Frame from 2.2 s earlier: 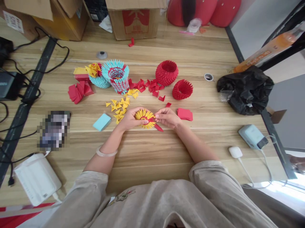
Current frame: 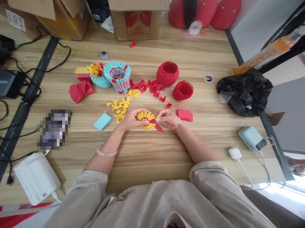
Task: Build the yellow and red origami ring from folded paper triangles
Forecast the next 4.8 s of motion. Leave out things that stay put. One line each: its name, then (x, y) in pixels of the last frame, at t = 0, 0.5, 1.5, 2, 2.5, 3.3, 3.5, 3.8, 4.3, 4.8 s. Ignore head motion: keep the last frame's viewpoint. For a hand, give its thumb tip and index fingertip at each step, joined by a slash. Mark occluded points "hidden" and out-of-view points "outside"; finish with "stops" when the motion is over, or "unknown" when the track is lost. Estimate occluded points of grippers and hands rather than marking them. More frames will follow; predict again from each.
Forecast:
yellow folded paper triangle: (156, 118) (155, 119) (157, 119) (157, 120) (156, 120) (158, 115) (159, 113) (155, 117) (154, 119) (151, 119)
left hand: (149, 124)/(149, 114) (149, 124)/(150, 114) (151, 122)/(152, 114) (150, 123)/(152, 115) (150, 124)/(151, 115) (150, 118)/(151, 112) (150, 118)/(150, 110) (151, 117)/(153, 116) (153, 120)/(153, 120) (151, 119)/(152, 119)
right hand: (157, 121)/(158, 117) (156, 122)/(157, 119) (158, 119)/(159, 117) (158, 121)/(159, 118) (157, 122)/(158, 118) (160, 117)/(160, 113) (161, 115)/(161, 112) (157, 117)/(156, 115) (155, 119)/(154, 118) (154, 122)/(153, 119)

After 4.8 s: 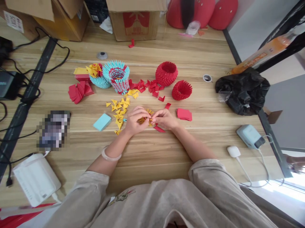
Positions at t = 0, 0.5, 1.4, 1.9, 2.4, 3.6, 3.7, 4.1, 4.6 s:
yellow folded paper triangle: (151, 118) (154, 118) (157, 112) (157, 114) (156, 114) hidden hidden hidden hidden
left hand: (151, 119)/(152, 119) (153, 120)/(154, 120) (151, 117)/(146, 108) (151, 118)/(148, 110) (152, 118)/(148, 110) (151, 120)/(150, 111) (149, 120)/(149, 111) (148, 120)/(147, 114) (148, 120)/(147, 115)
right hand: (153, 121)/(152, 119) (154, 119)/(153, 117) (159, 113)/(159, 110) (158, 115)/(158, 112) (158, 116)/(157, 113) (155, 119)/(159, 114) (155, 119)/(160, 114) (152, 121)/(159, 116) (153, 116)/(153, 113)

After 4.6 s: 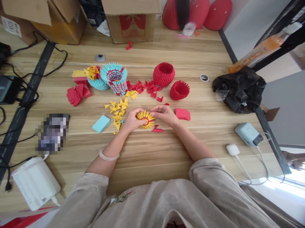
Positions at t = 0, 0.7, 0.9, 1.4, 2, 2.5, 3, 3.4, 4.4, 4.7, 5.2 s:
yellow and red origami ring: (146, 119) (146, 118) (147, 119) (149, 123) (148, 115) (153, 123) (146, 123) (142, 128) (140, 129) (140, 133) (146, 123)
yellow folded paper triangle: hidden hidden hidden hidden hidden hidden hidden (146, 110) (147, 117) (148, 122) (151, 110)
left hand: (146, 121)/(145, 116) (148, 118)/(148, 111) (150, 119)/(148, 114) (151, 119)/(150, 116) (147, 113)/(146, 109) (152, 120)/(152, 118) (148, 115)/(148, 118) (147, 112)/(146, 113) (149, 115)/(146, 118) (151, 120)/(148, 124) (147, 116)/(146, 116)
right hand: (151, 117)/(151, 113) (152, 113)/(154, 113) (152, 114)/(154, 113) (151, 114)/(150, 115) (151, 117)/(150, 111) (149, 103)/(146, 101) unknown

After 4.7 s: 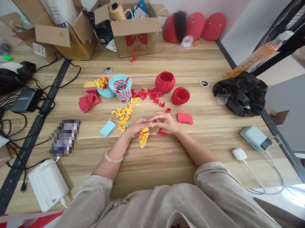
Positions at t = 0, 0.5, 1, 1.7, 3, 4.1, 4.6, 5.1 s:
yellow and red origami ring: (144, 136) (149, 127) (150, 123) (147, 120) stops
yellow folded paper triangle: (152, 125) (154, 115) (156, 116) (155, 117) stops
left hand: (154, 124)/(151, 128) (151, 121)/(149, 120) (151, 122)/(150, 116) (150, 122)/(147, 113) (149, 122)/(147, 113) (150, 123)/(148, 114) stops
right hand: (152, 127)/(151, 122) (155, 119)/(155, 116) (158, 117)/(157, 115) (157, 120)/(156, 116) stops

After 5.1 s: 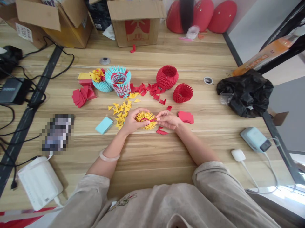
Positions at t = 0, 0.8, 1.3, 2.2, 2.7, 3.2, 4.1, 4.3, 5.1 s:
yellow and red origami ring: (147, 120) (147, 120) (146, 119) (145, 116) (147, 114) (148, 116) (145, 118) (144, 118) (147, 111)
left hand: (150, 123)/(149, 112) (150, 122)/(149, 113) (151, 122)/(150, 112) (149, 116)/(145, 109) (148, 114)/(146, 108) (148, 115)/(145, 112) (146, 120)/(147, 116) (144, 118)/(144, 117) unknown
right hand: (157, 120)/(157, 117) (155, 120)/(158, 117) (152, 121)/(160, 118) (152, 113)/(150, 111) (152, 115)/(152, 110) (150, 116)/(153, 113) (150, 122)/(146, 120) (151, 123)/(147, 115) (152, 116)/(152, 110)

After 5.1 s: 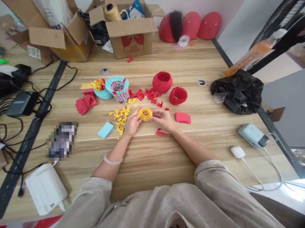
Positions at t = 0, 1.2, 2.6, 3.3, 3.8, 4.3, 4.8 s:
yellow and red origami ring: (145, 114) (143, 118) (142, 119) (139, 118) (136, 120) (132, 131) (137, 132)
right hand: (150, 119)/(150, 113) (150, 117)/(150, 120) (143, 127)/(142, 114) (154, 119)/(155, 106) (154, 119)/(153, 109) (152, 119)/(150, 112) (145, 134)/(140, 129)

